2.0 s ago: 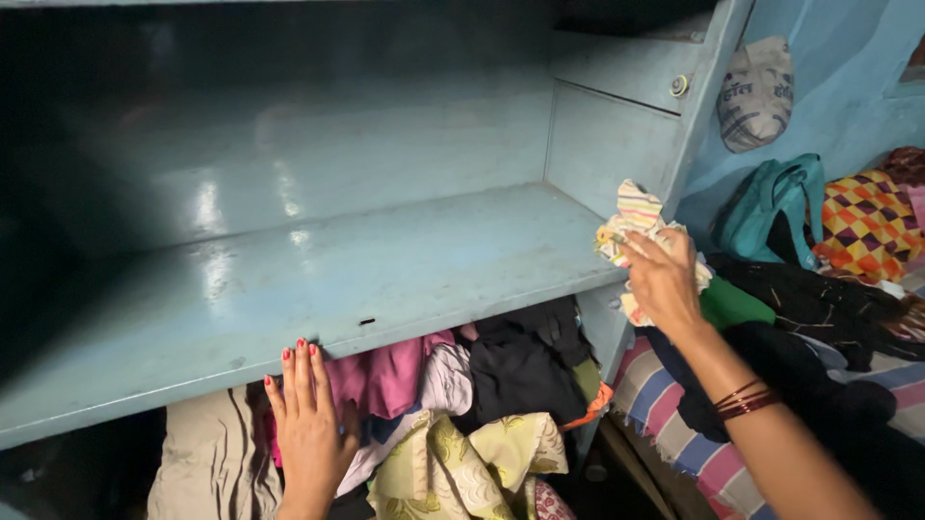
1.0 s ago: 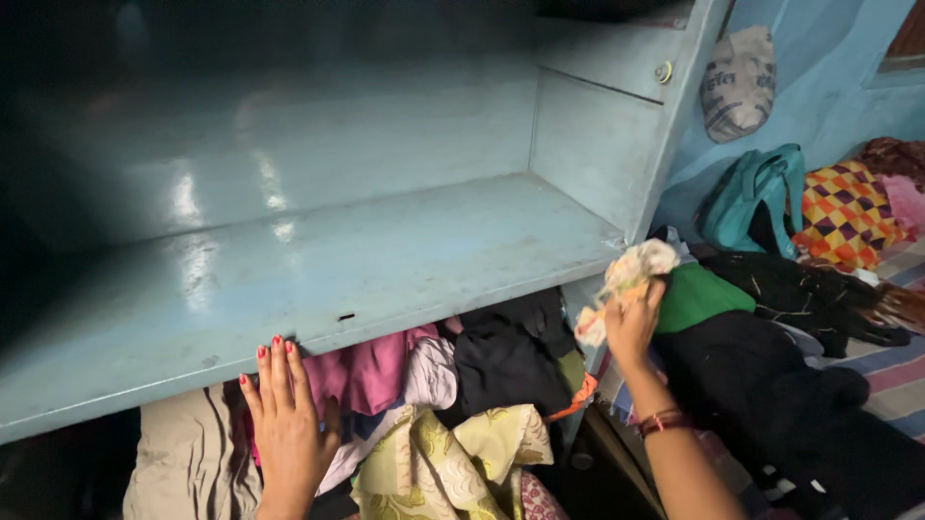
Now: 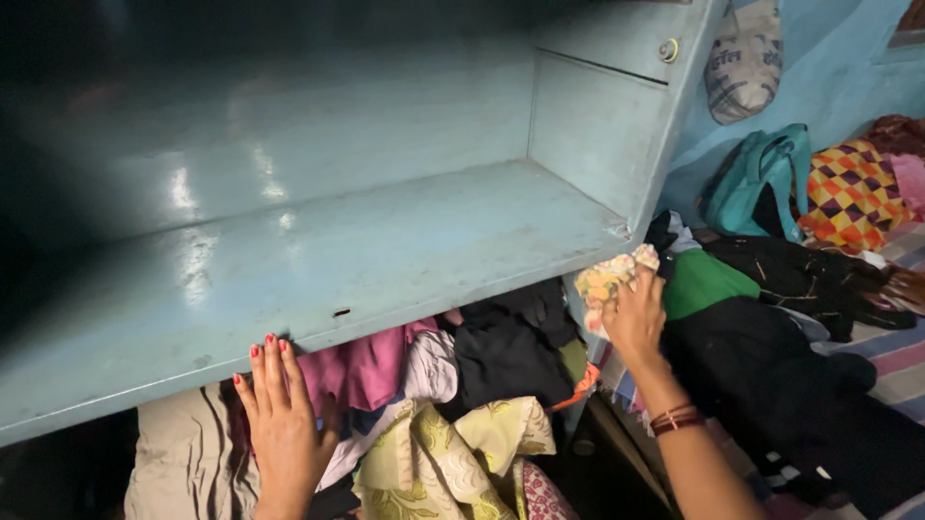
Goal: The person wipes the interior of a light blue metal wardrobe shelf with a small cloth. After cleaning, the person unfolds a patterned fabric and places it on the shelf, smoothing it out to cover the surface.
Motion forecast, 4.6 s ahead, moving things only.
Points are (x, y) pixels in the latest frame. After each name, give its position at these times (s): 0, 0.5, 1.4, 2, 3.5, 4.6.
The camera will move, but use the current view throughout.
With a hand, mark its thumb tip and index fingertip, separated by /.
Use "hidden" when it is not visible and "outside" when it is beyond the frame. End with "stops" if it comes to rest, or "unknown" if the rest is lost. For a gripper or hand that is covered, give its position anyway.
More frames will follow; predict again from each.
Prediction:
small striped multicolored cleaning cloth: (613, 283) (603, 384) (408, 309) (541, 271) (337, 283) (587, 207)
right hand: (613, 299)/(618, 291) (606, 366)/(603, 359) (415, 351)/(416, 331) (560, 284)/(548, 255) (300, 333)/(299, 297) (566, 214)/(573, 193)

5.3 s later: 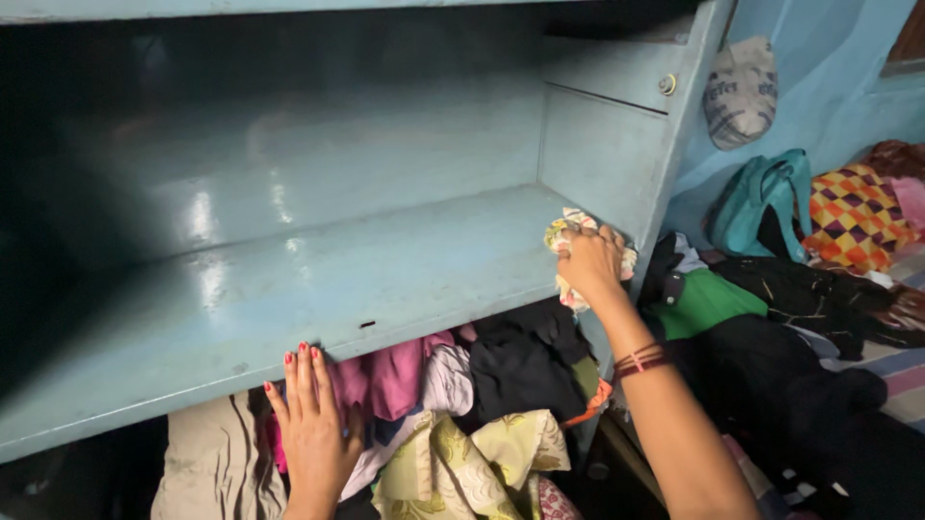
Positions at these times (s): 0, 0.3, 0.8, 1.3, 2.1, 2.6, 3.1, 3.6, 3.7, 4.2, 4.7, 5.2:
small striped multicolored cleaning cloth: (581, 248) (576, 266) (554, 227) (511, 272) (566, 211) (548, 206) (488, 209) (439, 244) (433, 253) (438, 326) (486, 207) (354, 235)
right hand: (563, 251)/(565, 236) (562, 271)/(561, 250) (551, 219)/(550, 214) (521, 280)/(497, 266) (560, 220)/(560, 192) (546, 209)/(544, 181) (486, 216)/(466, 190) (449, 256)/(419, 240) (445, 268)/(412, 252) (442, 299)/(421, 298) (469, 223)/(484, 184) (349, 255)/(326, 223)

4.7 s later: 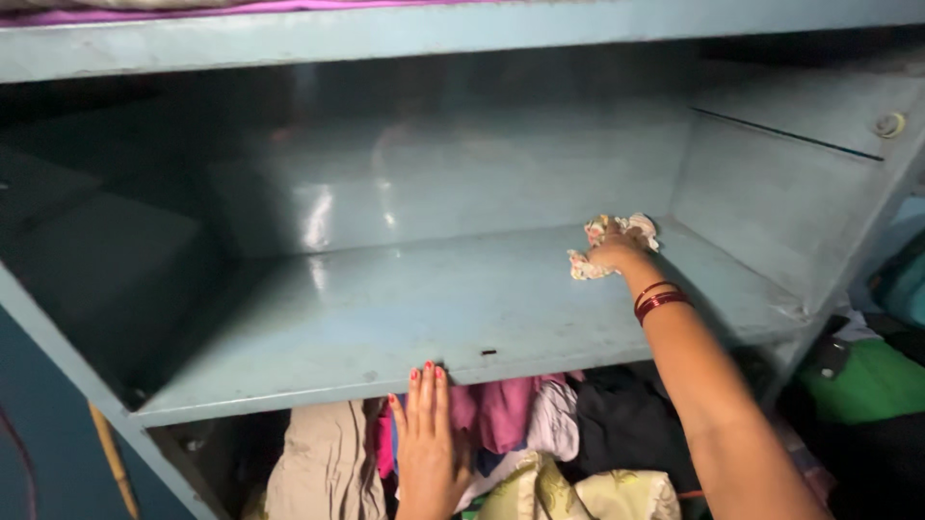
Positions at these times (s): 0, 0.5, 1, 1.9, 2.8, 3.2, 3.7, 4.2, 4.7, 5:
small striped multicolored cleaning cloth: (610, 241) (474, 257) (427, 316) (518, 266) (346, 344) (425, 343) (458, 262) (238, 339) (218, 372) (246, 400)
left hand: (458, 436)/(436, 372) (458, 435)/(436, 372) (460, 433)/(437, 372) (378, 416)/(337, 365) (363, 418)/(309, 365) (319, 423)/(294, 375) (340, 401)/(305, 366) (287, 440)/(268, 421) outside outside
right hand: (589, 256)/(610, 217) (468, 276)/(449, 242) (463, 330)/(415, 324) (512, 254)/(515, 219) (402, 354)/(350, 355) (462, 306)/(434, 291) (443, 285)/(432, 260) (289, 361)/(242, 358) (291, 383)/(243, 388) (334, 393)/(289, 394)

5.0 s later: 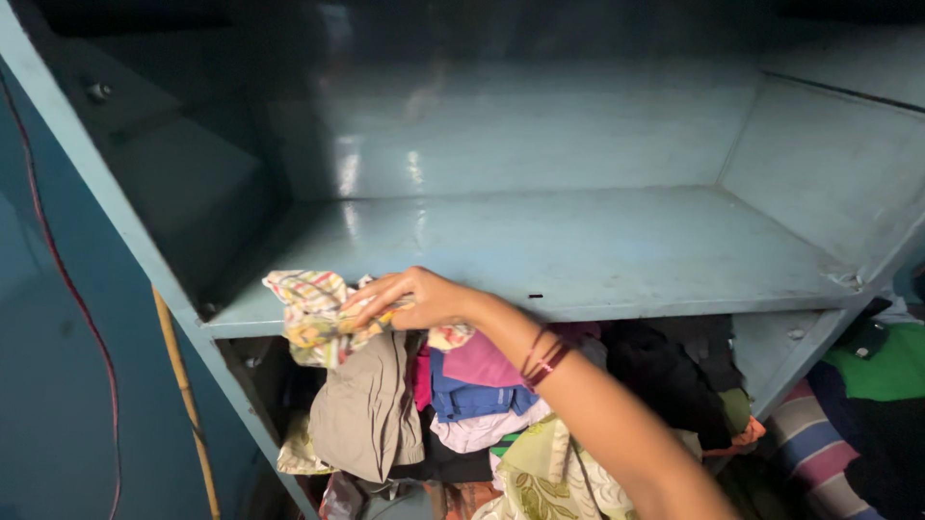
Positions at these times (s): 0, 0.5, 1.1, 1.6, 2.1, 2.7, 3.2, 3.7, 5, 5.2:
small striped multicolored cleaning cloth: (330, 315) (547, 296) (775, 285) (631, 315) (658, 407) (760, 361) (764, 377) stops
cream and green floral fabric: (564, 474) (564, 474) (564, 474) (564, 474) (564, 474) (564, 474) (682, 479) (663, 506) (448, 417) (433, 419)
left hand: (504, 478)/(531, 466) (496, 392)/(514, 360) (492, 362)/(466, 305) (490, 370)/(466, 306) (490, 366)/(466, 307) (492, 366)/(468, 307) (568, 394)/(558, 374) (552, 440)/(540, 434) (339, 358)/(364, 335) (345, 360)/(370, 346)
right hand: (397, 324)/(358, 320) (607, 312)/(575, 302) (806, 312)/(791, 284) (665, 336)/(636, 325) (686, 387)/(677, 353) (725, 407)/(715, 370) (670, 476)/(649, 436) (648, 464)/(647, 448) (536, 500)/(524, 461) outside/(461, 515)

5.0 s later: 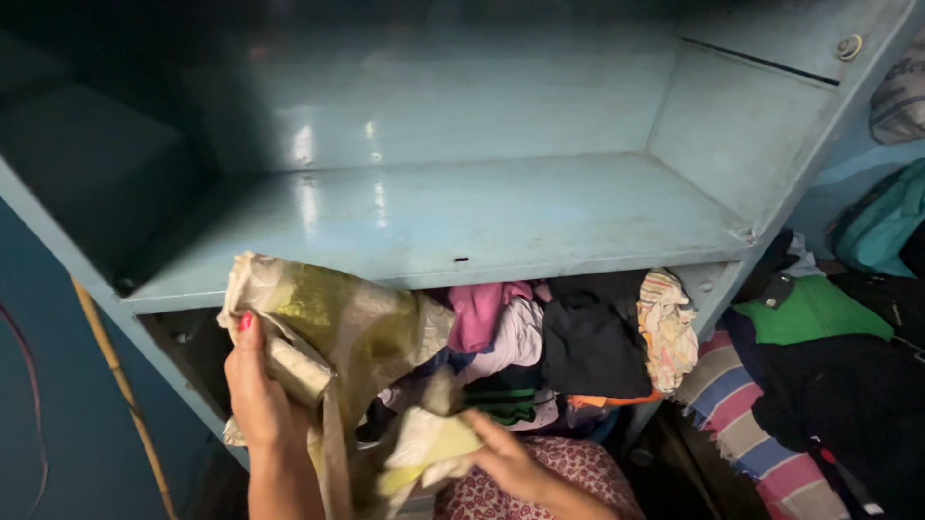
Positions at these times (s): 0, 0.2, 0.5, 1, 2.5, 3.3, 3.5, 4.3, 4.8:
cream and green floral fabric: (347, 368) (338, 372) (345, 392) (369, 422) (421, 376) (417, 365) (423, 355) (397, 389) (401, 422)
left hand: (245, 321)/(276, 299) (256, 323)/(284, 310) (300, 326)/(328, 330) (331, 349)/(357, 363) (361, 364)/(344, 351) (390, 360)/(387, 346) (374, 349)/(373, 343) (365, 332)/(359, 321) (386, 325)/(371, 308)
right hand: (468, 451)/(458, 417) (408, 503)/(394, 469) (406, 418)/(398, 393) (453, 378)/(454, 354) (419, 263)/(428, 263) (416, 244)/(428, 248) (440, 234)/(446, 240) (445, 261)/(445, 241) (399, 333)/(403, 324)

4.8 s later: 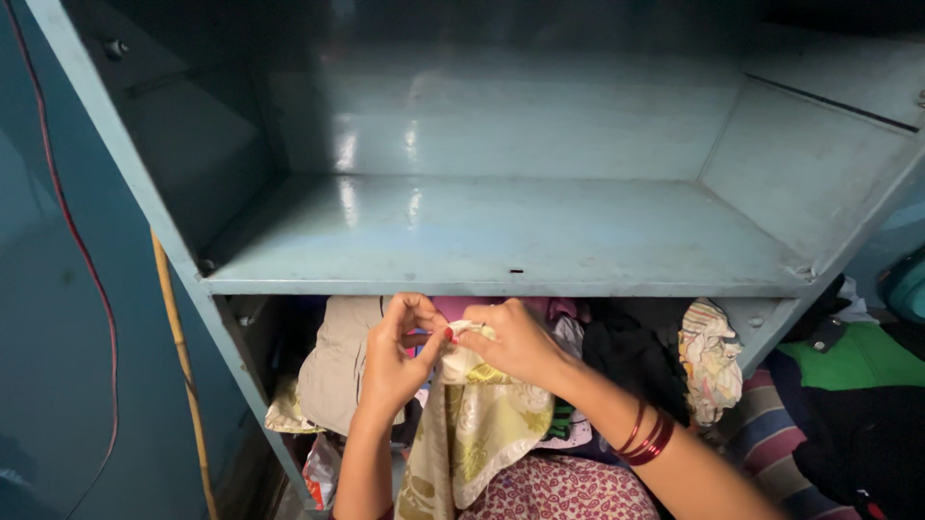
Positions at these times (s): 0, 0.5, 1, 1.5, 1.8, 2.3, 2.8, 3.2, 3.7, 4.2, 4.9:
cream and green floral fabric: (474, 422) (495, 377) (525, 342) (521, 363) (483, 349) (468, 297) (474, 266) (480, 259) (470, 256) (465, 259) (451, 246)
left hand: (446, 328)/(434, 310) (448, 367)/(455, 341) (403, 386)/(379, 381) (357, 382)/(369, 378) (325, 306)/(318, 296) (401, 230)/(348, 195) (397, 214)/(366, 175) (383, 208)/(374, 183) (299, 228)/(288, 215) (278, 228)/(261, 228) (320, 224)/(287, 213)
right hand: (458, 337)/(461, 330) (497, 292)/(504, 287) (620, 205)/(627, 202) (657, 223)/(667, 223) (651, 232)/(653, 230) (650, 217)/(651, 214) (655, 206)/(657, 203) (645, 227)/(666, 205) (646, 221)/(667, 204) (646, 221)/(666, 204) (644, 216)/(660, 198)

